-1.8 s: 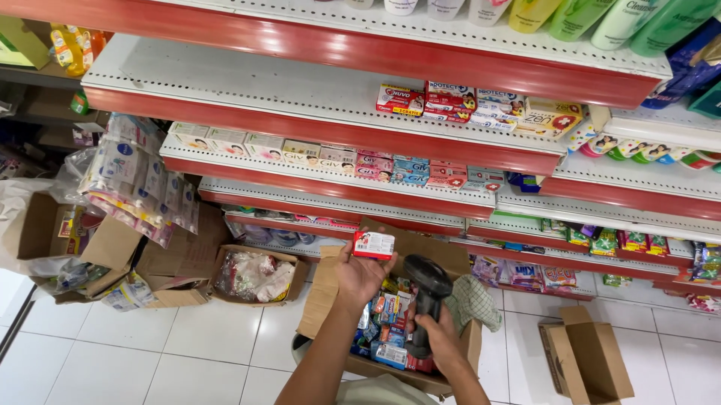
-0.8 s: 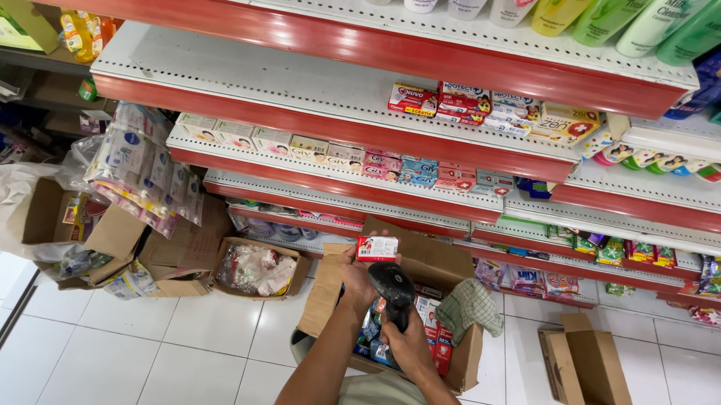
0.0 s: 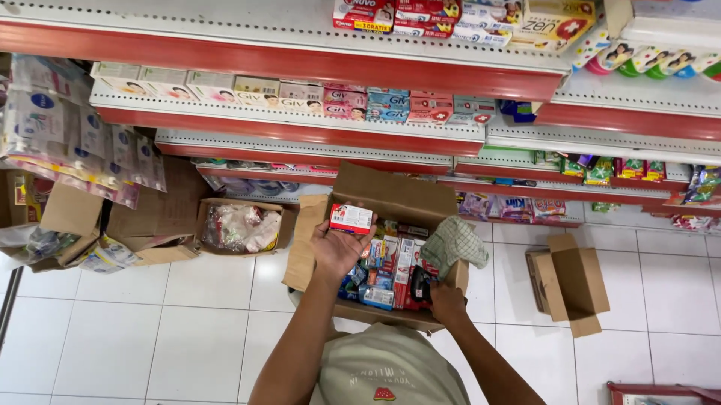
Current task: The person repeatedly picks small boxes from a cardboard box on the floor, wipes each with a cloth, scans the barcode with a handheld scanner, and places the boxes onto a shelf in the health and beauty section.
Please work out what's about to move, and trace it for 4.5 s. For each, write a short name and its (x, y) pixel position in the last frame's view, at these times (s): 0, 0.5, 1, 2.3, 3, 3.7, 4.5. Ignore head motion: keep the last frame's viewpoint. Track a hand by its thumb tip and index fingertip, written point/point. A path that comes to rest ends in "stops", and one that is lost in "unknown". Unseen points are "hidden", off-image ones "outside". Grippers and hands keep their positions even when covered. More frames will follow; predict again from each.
red Nuvo soap box: (351, 219) (362, 216) (381, 160) (372, 76) (372, 66) (380, 61) (378, 68)
left hand: (328, 218)/(351, 202) (367, 227)/(358, 206) (389, 179)/(355, 137) (367, 98)/(336, 53) (366, 86)/(337, 56) (363, 79)/(367, 31) (369, 87)/(363, 31)
right hand: (430, 308)/(435, 286) (395, 258)/(393, 240) (391, 178)/(406, 142) (389, 92)/(396, 88) (395, 89)/(399, 94) (426, 71)/(434, 26) (430, 90)/(447, 44)

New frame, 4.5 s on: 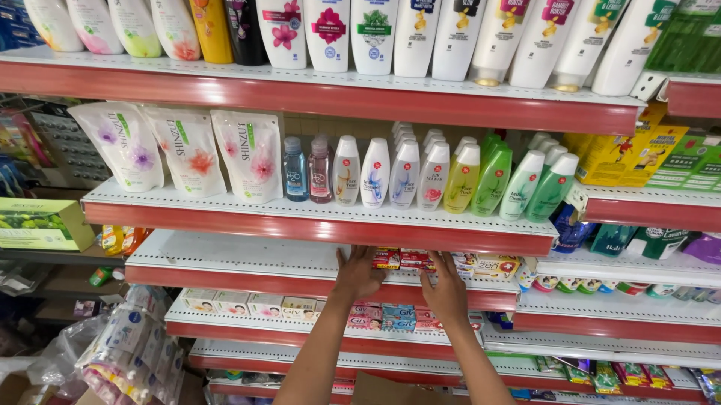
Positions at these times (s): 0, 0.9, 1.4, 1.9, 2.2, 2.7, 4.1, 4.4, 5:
green checked cloth: outside outside outside outside outside outside outside outside (407, 394)
left hand: (381, 272)/(376, 240) outside outside outside outside outside outside outside outside
right hand: (420, 272)/(426, 247) outside outside outside outside outside outside outside/(465, 400) (429, 377)/(436, 364)

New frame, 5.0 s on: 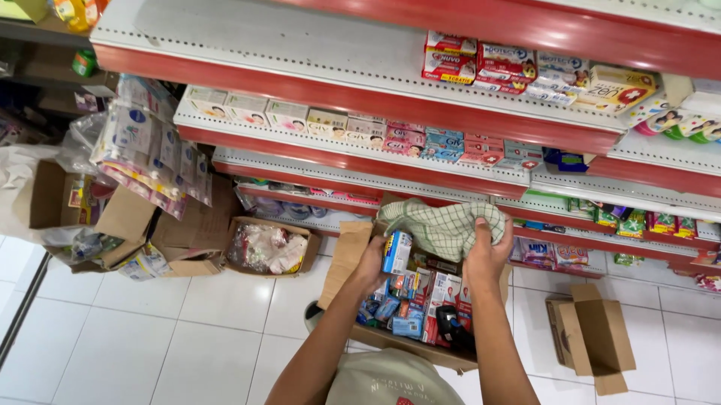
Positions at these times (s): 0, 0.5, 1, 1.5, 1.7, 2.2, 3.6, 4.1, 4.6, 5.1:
blue Nuvo soap box: (397, 252) (379, 256) (371, 231) (399, 222) (422, 230) (404, 232) (416, 264) (425, 262) (392, 248) (396, 251)
green checked cloth: (442, 226) (466, 284) (474, 283) (473, 233) (453, 215) (435, 265) (440, 310) (469, 250) (461, 284) (503, 282)
left hand: (386, 236)/(407, 240) (384, 264)/(375, 261) (376, 246)/(377, 229) (396, 219)/(376, 196) (406, 209)/(416, 199) (391, 217)/(403, 206) (417, 262)/(413, 237) (441, 272)/(424, 246) (406, 251)/(393, 237) (395, 250)/(391, 243)
right hand: (481, 221)/(490, 208) (488, 270)/(490, 265) (498, 269)/(500, 261) (505, 243)/(509, 206) (444, 227)/(453, 197) (447, 249)/(442, 240) (459, 267)/(440, 261) (448, 271)/(445, 250) (499, 263)/(492, 253) (483, 292)/(491, 282)

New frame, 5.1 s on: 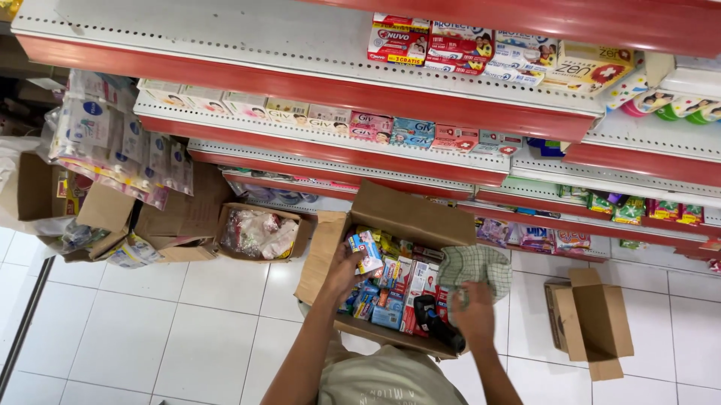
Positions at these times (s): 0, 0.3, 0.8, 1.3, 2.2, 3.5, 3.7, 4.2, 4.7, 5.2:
blue Nuvo soap box: (365, 252) (363, 238) (339, 218) (357, 224) (360, 236) (366, 231) (386, 220) (356, 107) (340, 84) (354, 71)
black handheld barcode scanner: (435, 321) (426, 318) (411, 278) (403, 293) (379, 299) (435, 320) stops
left hand: (363, 252)/(360, 244) (361, 241)/(358, 233) (317, 205)/(335, 202) (333, 218)/(350, 200) (339, 229)/(353, 214) (361, 232)/(362, 214) (398, 236)/(386, 196) (341, 128)/(326, 97) (337, 103)/(312, 57) (362, 93)/(351, 56)
right hand: (455, 295)/(463, 285) (423, 338)/(436, 312) (409, 289)/(405, 275) (406, 303)/(397, 294) (377, 310)/(370, 303) (389, 279)/(400, 245) (391, 238)/(392, 209) (369, 127)/(387, 104) (372, 103)/(382, 71) (379, 95)/(386, 73)

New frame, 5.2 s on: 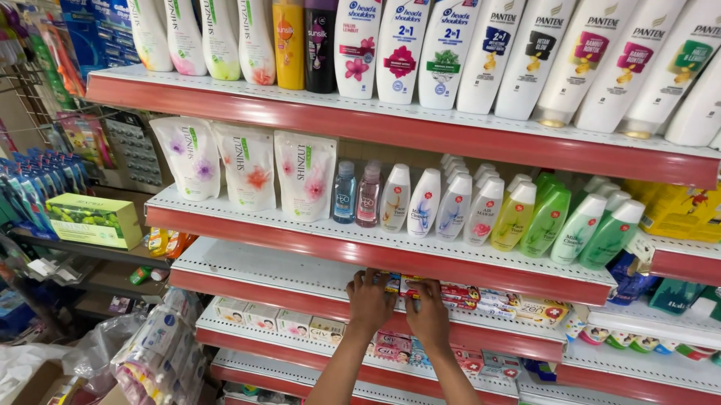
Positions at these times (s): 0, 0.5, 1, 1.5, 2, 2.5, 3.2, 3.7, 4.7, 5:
left hand: (392, 297)/(386, 274) (393, 296)/(386, 273) outside outside outside outside outside outside outside outside
right hand: (406, 298)/(410, 285) (406, 296)/(411, 286) outside outside outside outside outside outside outside outside

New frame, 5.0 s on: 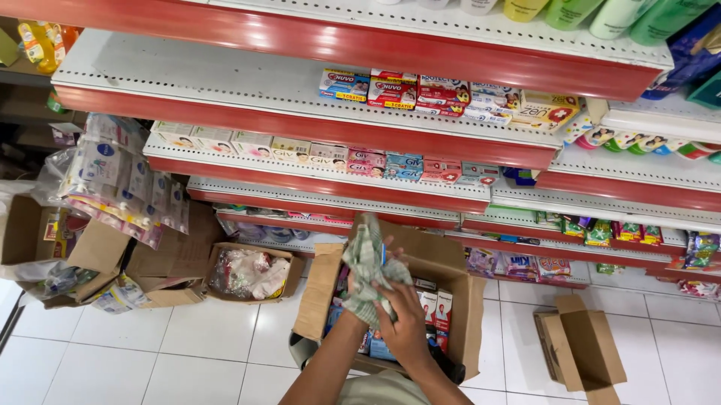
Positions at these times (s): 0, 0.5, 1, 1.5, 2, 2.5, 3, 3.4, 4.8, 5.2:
blue Nuvo soap box: (383, 255) (382, 264) (380, 270) (383, 270) (383, 275) (371, 265) (378, 251) (385, 252) (373, 250) (373, 234)
black handheld barcode scanner: (443, 358) (443, 358) (443, 358) (443, 358) (421, 338) (416, 324) (418, 299) (403, 298) (428, 347) hidden
green checked cloth: (370, 270) (387, 271) (416, 255) (433, 291) (469, 312) stops
left hand: (353, 253)/(391, 240) (394, 284)/(395, 274) (365, 253)/(386, 259) (367, 256)/(386, 260) (368, 263)/(385, 268) (357, 259)/(372, 257) (362, 248)/(370, 251) (368, 247)/(378, 248) (364, 263)/(364, 249) (367, 251)/(353, 234)
right hand: (376, 304)/(375, 283) (390, 291)/(397, 257) (409, 277)/(428, 246) (450, 313)/(442, 284) (425, 347)/(431, 328) (414, 345)/(424, 329) (413, 327)/(420, 312) (401, 326)/(404, 311) (432, 360)/(440, 342) (390, 263)/(401, 229)

